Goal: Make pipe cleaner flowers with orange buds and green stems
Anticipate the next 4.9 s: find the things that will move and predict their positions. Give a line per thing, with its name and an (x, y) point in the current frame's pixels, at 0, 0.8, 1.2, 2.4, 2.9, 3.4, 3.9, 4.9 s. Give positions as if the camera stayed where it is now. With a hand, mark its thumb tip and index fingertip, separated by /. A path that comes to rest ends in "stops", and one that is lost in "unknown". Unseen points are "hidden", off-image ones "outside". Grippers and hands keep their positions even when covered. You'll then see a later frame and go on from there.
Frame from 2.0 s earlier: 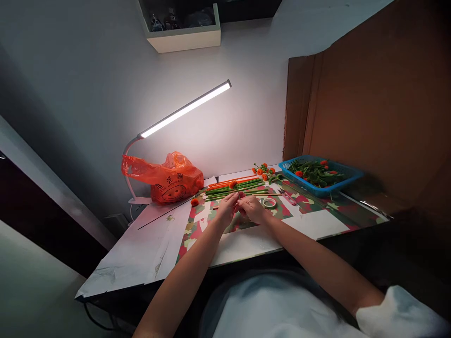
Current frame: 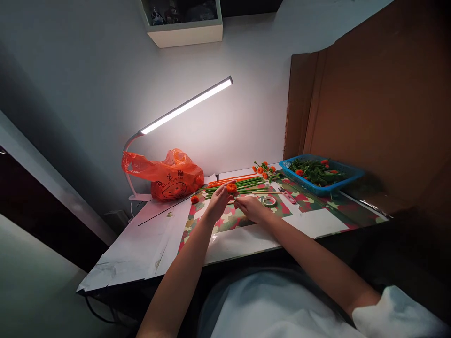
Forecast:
orange pipe cleaner bud on a thin green stem: (231, 189) (234, 189) (232, 190) (235, 200) (231, 203) (231, 202) (232, 193) (229, 198)
left hand: (226, 187)/(235, 182) (237, 194)/(237, 189) (236, 194)/(236, 189) (246, 207)/(240, 187) (248, 207)/(242, 207) (248, 206)/(241, 207) (246, 212)/(236, 178) (242, 199)/(238, 203)
right hand: (235, 203)/(236, 210) (235, 204)/(238, 212) (235, 202)/(238, 210) (238, 197)/(234, 198) (235, 203)/(235, 204) (237, 202)/(236, 204) (236, 199)/(233, 202) (235, 202)/(234, 206)

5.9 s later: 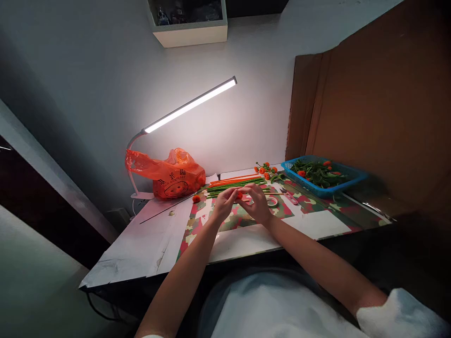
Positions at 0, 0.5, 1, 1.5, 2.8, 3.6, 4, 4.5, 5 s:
orange pipe cleaner bud on a thin green stem: (239, 194) (237, 190) (238, 190) (239, 190) (235, 192) (232, 189) (201, 173) (224, 184) (220, 183)
left hand: (238, 190)/(243, 189) (238, 194)/(241, 183) (239, 193)/(241, 184) (239, 194)/(241, 183) (237, 189)/(237, 195) (233, 185)/(234, 190) (199, 174)/(201, 168) (225, 188)/(225, 181) (226, 184)/(218, 191)
right hand: (237, 199)/(238, 192) (240, 195)/(239, 193) (242, 194)/(241, 195) (243, 193)/(243, 196) (245, 189)/(245, 193) (241, 196)/(243, 204) (236, 200)/(238, 202) (234, 203)/(232, 204) (235, 204)/(233, 205)

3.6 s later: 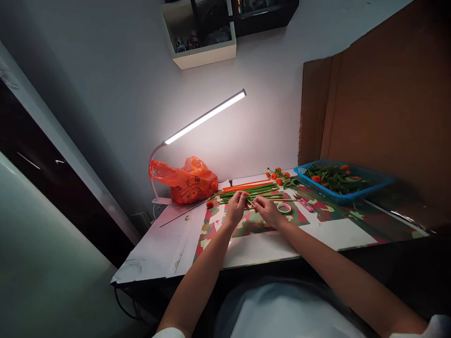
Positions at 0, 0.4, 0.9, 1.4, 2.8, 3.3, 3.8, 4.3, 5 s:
orange pipe cleaner bud on a thin green stem: (244, 195) (215, 180) (236, 190) (233, 190) hidden hidden hidden hidden hidden
orange pipe cleaner: hidden hidden hidden hidden hidden hidden (249, 178) (242, 163) (245, 191)
orange pipe cleaner: hidden hidden hidden hidden hidden hidden (249, 178) (242, 163) (247, 193)
left hand: (245, 191)/(247, 196) (213, 181)/(215, 176) (238, 194)/(237, 188) (238, 190)/(231, 197) (238, 187)/(243, 186) (236, 188)/(239, 189) (236, 185)/(238, 186) (237, 170)/(237, 173) (251, 193)/(247, 196)
right hand: (253, 202)/(255, 210) (249, 206)/(251, 208) (246, 209)/(245, 210) (248, 210)/(245, 211) (246, 225)/(242, 224) (244, 225)/(241, 225) (244, 225)/(241, 227) (244, 224)/(241, 223) (256, 193)/(258, 193)

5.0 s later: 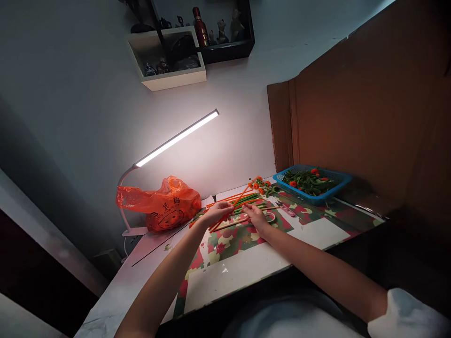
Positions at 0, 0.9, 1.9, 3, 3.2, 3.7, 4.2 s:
orange pipe cleaner: (230, 207) (234, 226) (242, 233) (240, 231) (239, 228) (239, 235) (239, 236)
orange pipe cleaner: (231, 207) (235, 227) (243, 233) (243, 231) (242, 230) (241, 236) (241, 236)
left hand: (235, 207)/(232, 210) (237, 223)/(236, 229) (244, 225)/(244, 231) (243, 227)/(238, 231) (239, 223)/(236, 228) stops
right hand: (241, 207)/(243, 206) (237, 218)/(239, 214) (236, 222)/(241, 218) stops

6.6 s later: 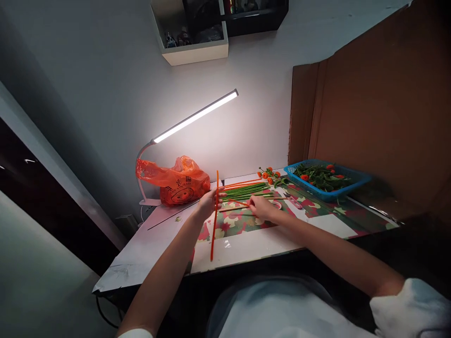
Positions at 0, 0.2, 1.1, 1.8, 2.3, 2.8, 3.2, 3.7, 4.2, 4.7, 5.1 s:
orange pipe cleaner: (216, 215) (214, 216) (207, 219) (206, 222) (207, 220) (207, 219) (207, 218) (206, 217) (205, 207) (206, 214) (208, 209)
orange pipe cleaner: (255, 206) (277, 196) (273, 200) (277, 203) (277, 202) stops
right hand: (252, 206)/(250, 207) (258, 186)/(252, 182) (246, 197)/(247, 202) (246, 202)/(249, 208) (246, 197)/(251, 206) (244, 200)/(250, 207) (243, 204)/(249, 208) stops

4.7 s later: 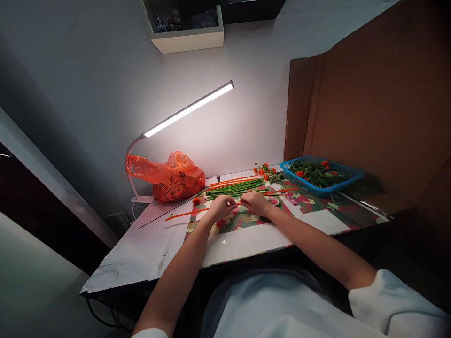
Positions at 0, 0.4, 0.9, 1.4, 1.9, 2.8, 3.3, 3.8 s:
orange pipe cleaner: (200, 211) (202, 207) (202, 204) (203, 220) (202, 212) (204, 218) (202, 224) (202, 219)
orange pipe cleaner: (269, 194) (271, 196) (270, 196) (268, 190) (269, 196) (270, 194) (269, 184) (269, 190)

